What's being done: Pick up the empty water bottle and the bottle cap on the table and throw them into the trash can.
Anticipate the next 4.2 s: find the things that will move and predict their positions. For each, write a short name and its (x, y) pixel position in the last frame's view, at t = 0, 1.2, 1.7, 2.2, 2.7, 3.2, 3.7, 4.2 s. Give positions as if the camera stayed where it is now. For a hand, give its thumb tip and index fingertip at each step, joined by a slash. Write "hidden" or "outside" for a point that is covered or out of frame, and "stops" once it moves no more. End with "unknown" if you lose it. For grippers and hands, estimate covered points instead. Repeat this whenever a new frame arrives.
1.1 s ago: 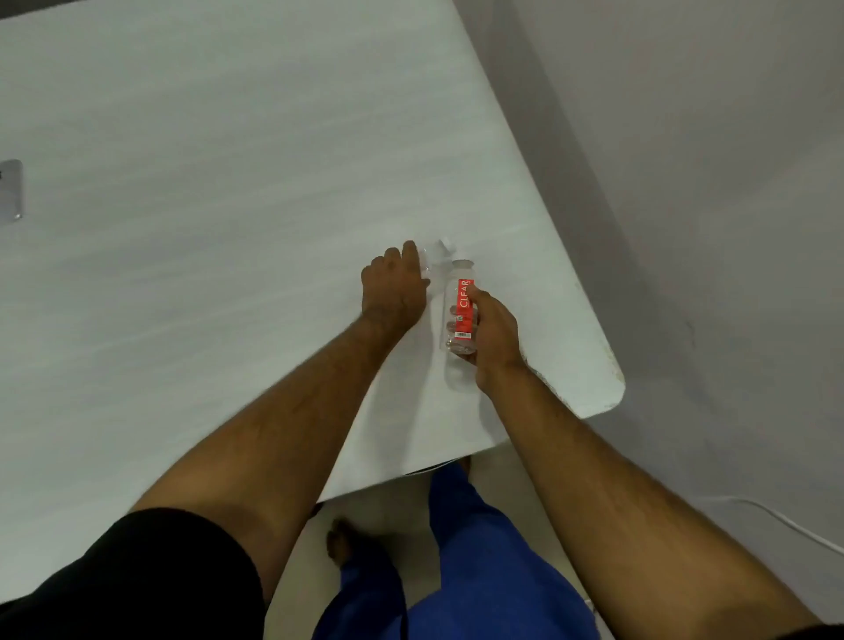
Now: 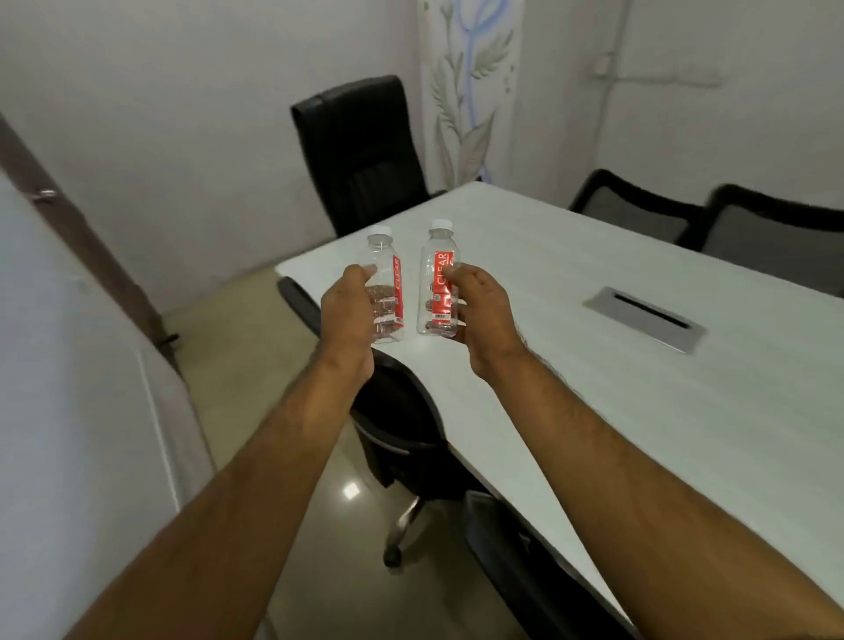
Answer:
clear plastic bottle with red label and white cap: (439, 281) (176, 164) (208, 132) (248, 126) (302, 123) (345, 119) (384, 133) (403, 176)
clear plastic bottle with red label and white cap: (384, 286) (149, 172) (188, 132) (236, 124) (295, 122) (339, 117) (381, 132) (400, 174)
left hand: (366, 272)/(384, 274) (140, 163)/(149, 167) (183, 126)/(188, 129) (233, 118)/(236, 122) (293, 118)/(296, 121) (338, 113)/(341, 116) (379, 132)/(383, 132) (397, 174)/(399, 174)
right hand: (446, 269)/(436, 270) (175, 155)/(174, 159) (208, 126)/(210, 130) (247, 120)/(254, 125) (302, 119)/(307, 123) (346, 114)/(348, 118) (384, 131)/(387, 135) (401, 175)/(404, 178)

